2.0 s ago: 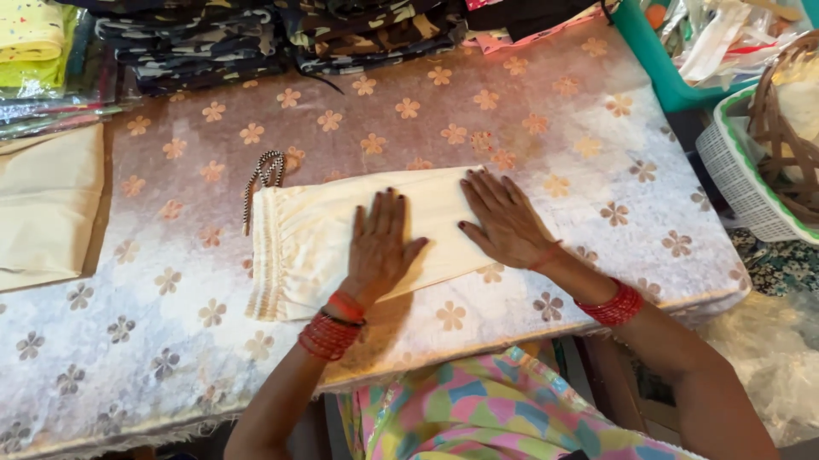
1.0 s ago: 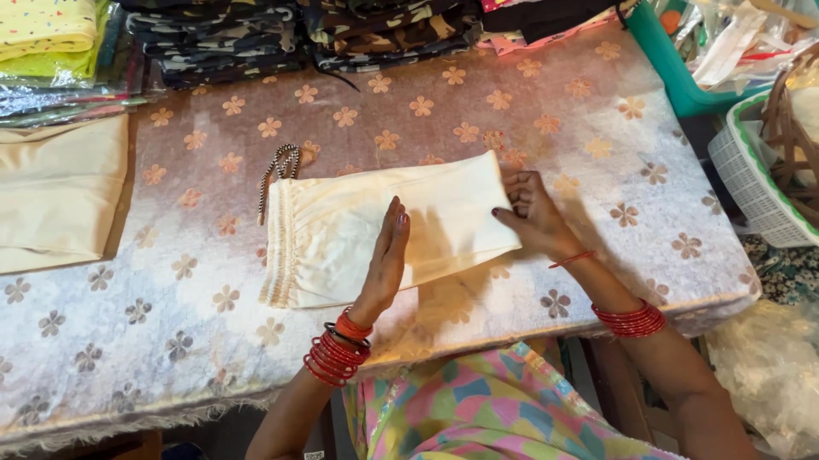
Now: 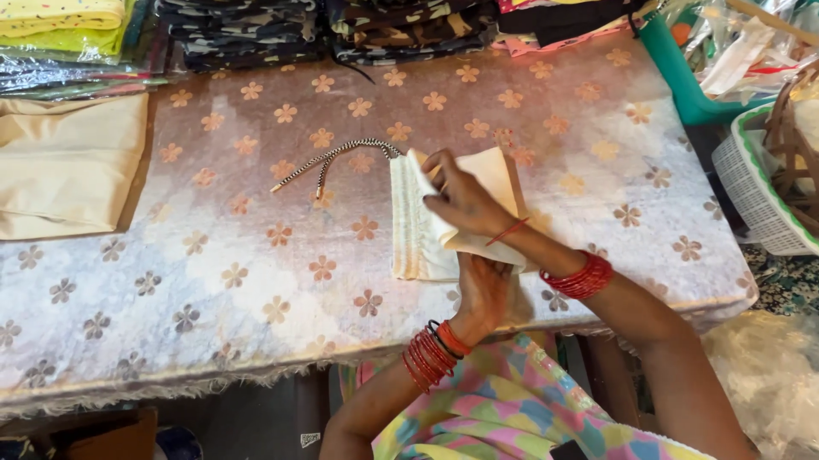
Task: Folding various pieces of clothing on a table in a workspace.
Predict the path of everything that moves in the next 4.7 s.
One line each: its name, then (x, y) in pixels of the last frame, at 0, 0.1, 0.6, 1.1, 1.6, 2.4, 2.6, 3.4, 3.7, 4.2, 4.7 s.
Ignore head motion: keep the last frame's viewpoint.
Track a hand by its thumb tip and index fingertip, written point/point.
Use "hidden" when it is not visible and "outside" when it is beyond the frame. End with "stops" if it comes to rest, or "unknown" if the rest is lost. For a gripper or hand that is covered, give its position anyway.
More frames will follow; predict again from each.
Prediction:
left hand: (468, 256)/(496, 247) (455, 259)/(485, 252) (411, 229)/(410, 200) (434, 229)/(423, 197) (420, 212)/(420, 191) (410, 210)/(413, 187) (411, 208)/(413, 187) (459, 237)/(462, 199) (456, 252)/(451, 221) (449, 266)/(437, 229) (415, 242)/(390, 202)
right hand: (427, 196)/(430, 166) (413, 212)/(415, 187) (500, 214)/(504, 163) (466, 253)/(466, 204) (380, 166)/(354, 166) (435, 187)/(434, 177) (434, 198)/(437, 185) (493, 222)/(494, 191) (497, 284)/(493, 262) (505, 232)/(506, 208) (487, 237)/(496, 207)

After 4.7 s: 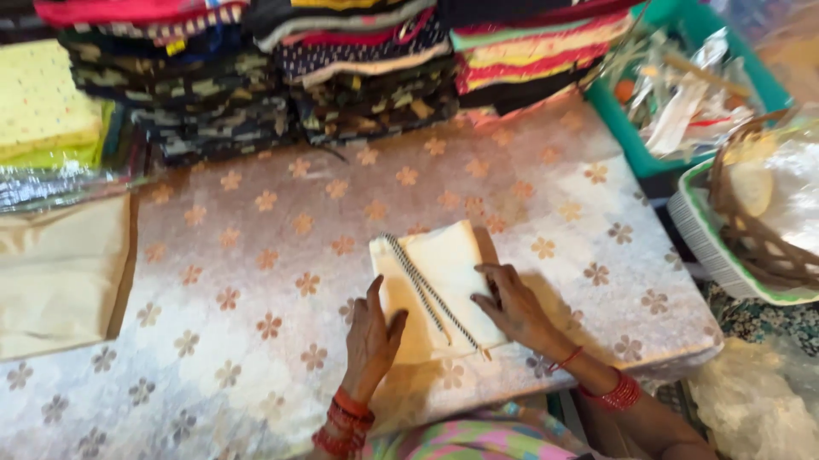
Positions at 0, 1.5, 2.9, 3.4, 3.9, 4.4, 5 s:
cream drawstring pants: (438, 291) outside (489, 219) (485, 222) (484, 225) (478, 227) (547, 175)
left hand: (405, 313)/(376, 276) outside (486, 286)/(496, 282) (506, 299)/(513, 293) (475, 201)/(461, 175) (437, 208)/(417, 201) (500, 205)/(513, 156)
right hand: (475, 299)/(480, 269) outside (504, 185)/(506, 166) (504, 192)/(505, 178) (507, 226)/(500, 204) (518, 262)/(528, 255) (598, 194)/(598, 178)

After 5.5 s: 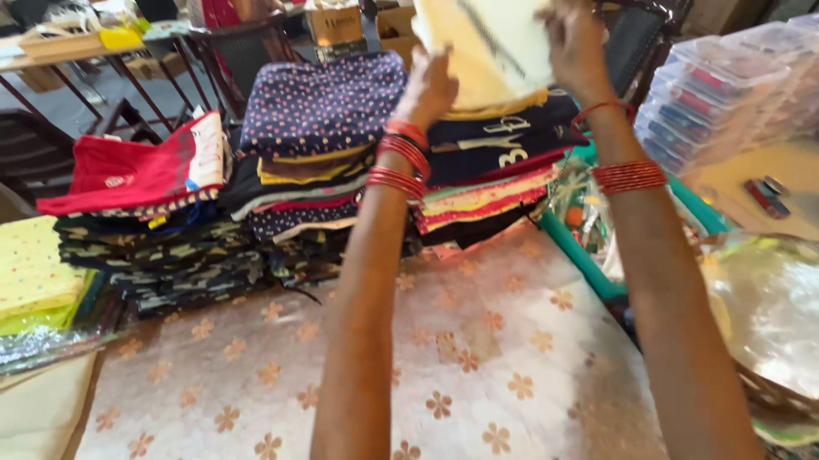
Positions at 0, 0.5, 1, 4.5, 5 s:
cream drawstring pants: (486, 49) (482, 71) (451, 90) hidden hidden
left hand: (453, 79)/(447, 46) (455, 102)/(447, 85) (379, 378)/(384, 349) outside outside
right hand: (550, 27)/(543, 26) (528, 58)/(528, 54) (488, 248)/(489, 228) (446, 385)/(453, 364) (328, 431)/(317, 399)

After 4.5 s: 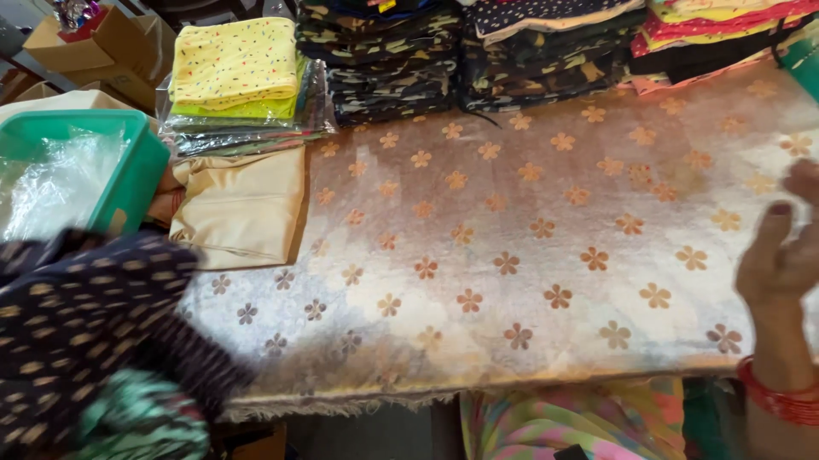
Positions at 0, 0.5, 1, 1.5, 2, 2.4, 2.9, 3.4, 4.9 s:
dark red long-sleeved shirt: hidden (263, 297) (241, 299) (104, 177) (553, 155) (544, 208) (535, 221) (557, 215) (750, 175)
bundle of navy polka-dot and green patterned clothes: (102, 358) (405, 253) (411, 256) (367, 262) (318, 280) (294, 269) (246, 300) (289, 312) (289, 312)
left hand: (104, 301)/(91, 257) (290, 298)/(272, 262) (137, 348)/(131, 344) (10, 207)/outside (502, 111)/(522, 38) (324, 275)/(330, 249) (292, 302)/(288, 303) (528, 255)/(531, 231) (322, 150)/(329, 158)
right hand: (761, 202)/(778, 180) (557, 242)/(550, 212) (478, 323)/(441, 270) (406, 328)/(377, 280) (453, 304)/(434, 289) (755, 168)/(724, 152) (777, 235)/(741, 229) (638, 275)/(645, 227) outside

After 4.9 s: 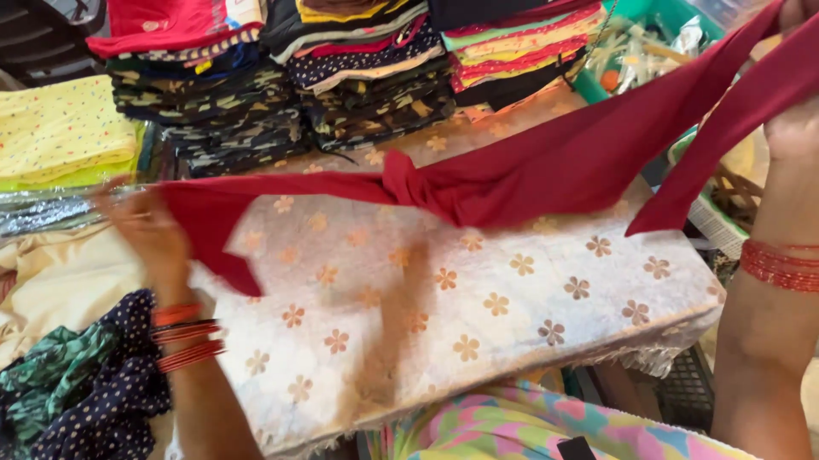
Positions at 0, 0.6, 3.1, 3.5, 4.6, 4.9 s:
dark red long-sleeved shirt: (525, 172) (451, 241) (431, 120) (391, 52) (448, 239) (462, 260)
left hand: (145, 193)/(154, 201) (297, 251)/(286, 205) outside (216, 40)/(214, 22) (313, 220)/(316, 214) (380, 146)/(386, 143)
right hand: outside (665, 110)/(677, 104) unknown

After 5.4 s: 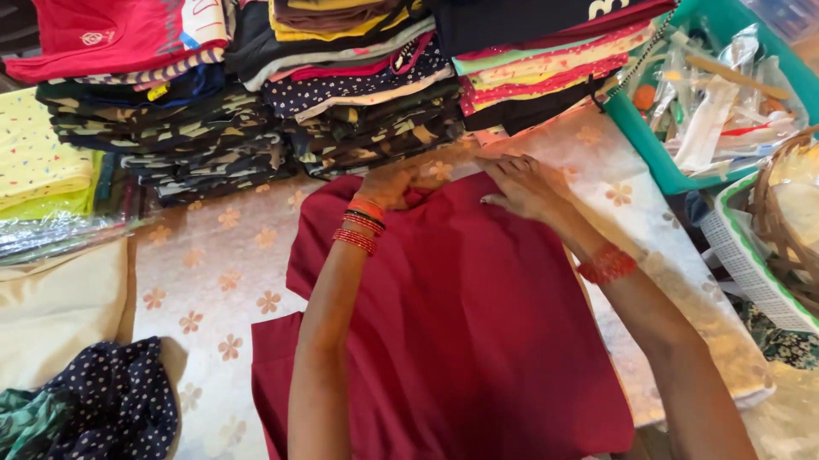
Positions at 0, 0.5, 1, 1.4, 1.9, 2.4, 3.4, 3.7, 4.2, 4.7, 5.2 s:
dark red long-sleeved shirt: (454, 319) (441, 340) (455, 333) (458, 303) (457, 289) (451, 305) (431, 294) (434, 306) (430, 313) (423, 315) (433, 321)
left hand: (416, 198)/(419, 175) (364, 179)/(360, 169) (351, 213)/(332, 183) (317, 190)/(307, 174) (310, 188)/(299, 171) (329, 234)/(312, 212) outside/(221, 456) outside (291, 457)/outside (304, 458)/(287, 453) (428, 369)/(420, 329)
right hand: (484, 197)/(481, 169) (498, 265)/(489, 246) (493, 214)/(493, 196) (489, 175)/(478, 148) (471, 154)/(466, 142) (481, 204)/(480, 169) (591, 453)/(581, 409) (587, 456)/(580, 412) (621, 442)/(599, 425) (627, 446)/(602, 428) (482, 403)/(481, 345)

